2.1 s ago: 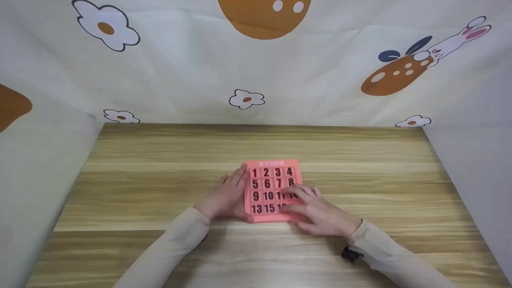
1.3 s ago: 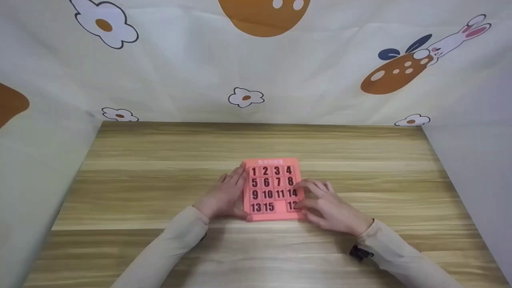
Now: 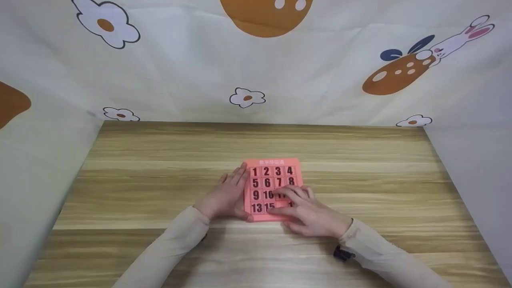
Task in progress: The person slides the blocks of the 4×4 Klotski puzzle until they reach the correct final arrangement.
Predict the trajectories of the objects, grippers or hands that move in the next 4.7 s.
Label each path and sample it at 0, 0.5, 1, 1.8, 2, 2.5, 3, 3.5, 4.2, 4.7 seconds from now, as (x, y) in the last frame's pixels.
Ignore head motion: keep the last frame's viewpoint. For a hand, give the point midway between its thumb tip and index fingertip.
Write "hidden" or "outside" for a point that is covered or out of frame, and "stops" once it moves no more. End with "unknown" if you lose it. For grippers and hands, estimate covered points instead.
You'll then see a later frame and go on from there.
pink number 15 tile: (270, 208) (269, 207) (270, 208) (283, 208) (283, 208) (289, 204) stops
pink number 13 tile: (257, 208) (257, 208) (257, 208) (257, 208) (257, 208) (257, 208) (270, 207) stops
pink number 9 tile: (256, 195) (256, 195) (256, 195) (256, 195) (256, 195) (256, 195) (256, 195) (257, 207) stops
pink number 11 tile: (281, 195) (281, 195) (281, 195) (281, 195) (281, 195) (281, 195) (281, 195) (281, 195) (281, 195) (269, 196)
right hand: (273, 220) (274, 220) (275, 220) (282, 218) (279, 218) (271, 220) (274, 217) (261, 218) (277, 202) (279, 205)

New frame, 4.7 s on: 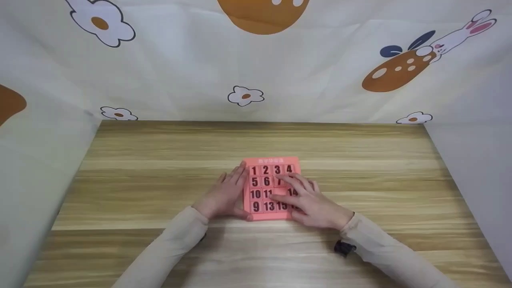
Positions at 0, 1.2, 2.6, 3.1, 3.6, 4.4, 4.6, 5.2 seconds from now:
pink number 12 tile: (294, 206) (293, 193) (280, 193) (280, 193) (280, 193) (292, 193) (293, 193) hidden
right hand: (278, 204) (295, 208) (290, 203) (297, 205) (300, 208) (289, 200) (289, 196) (270, 206)

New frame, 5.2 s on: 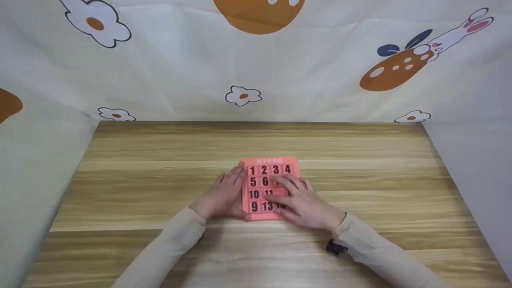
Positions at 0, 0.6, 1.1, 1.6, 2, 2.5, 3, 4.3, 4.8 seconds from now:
pink number 13 tile: (267, 206) (267, 206) (267, 206) (267, 206) (267, 206) (267, 206) (267, 206) (255, 207) (255, 207)
pink number 9 tile: (254, 207) (254, 207) (254, 207) (255, 208) (255, 207) (254, 198) stops
pink number 10 tile: (254, 194) (254, 194) (266, 194) stops
right hand: (268, 206) (264, 208) (268, 210) (255, 214) (255, 220) (256, 210) (267, 207) (262, 226) (284, 220)

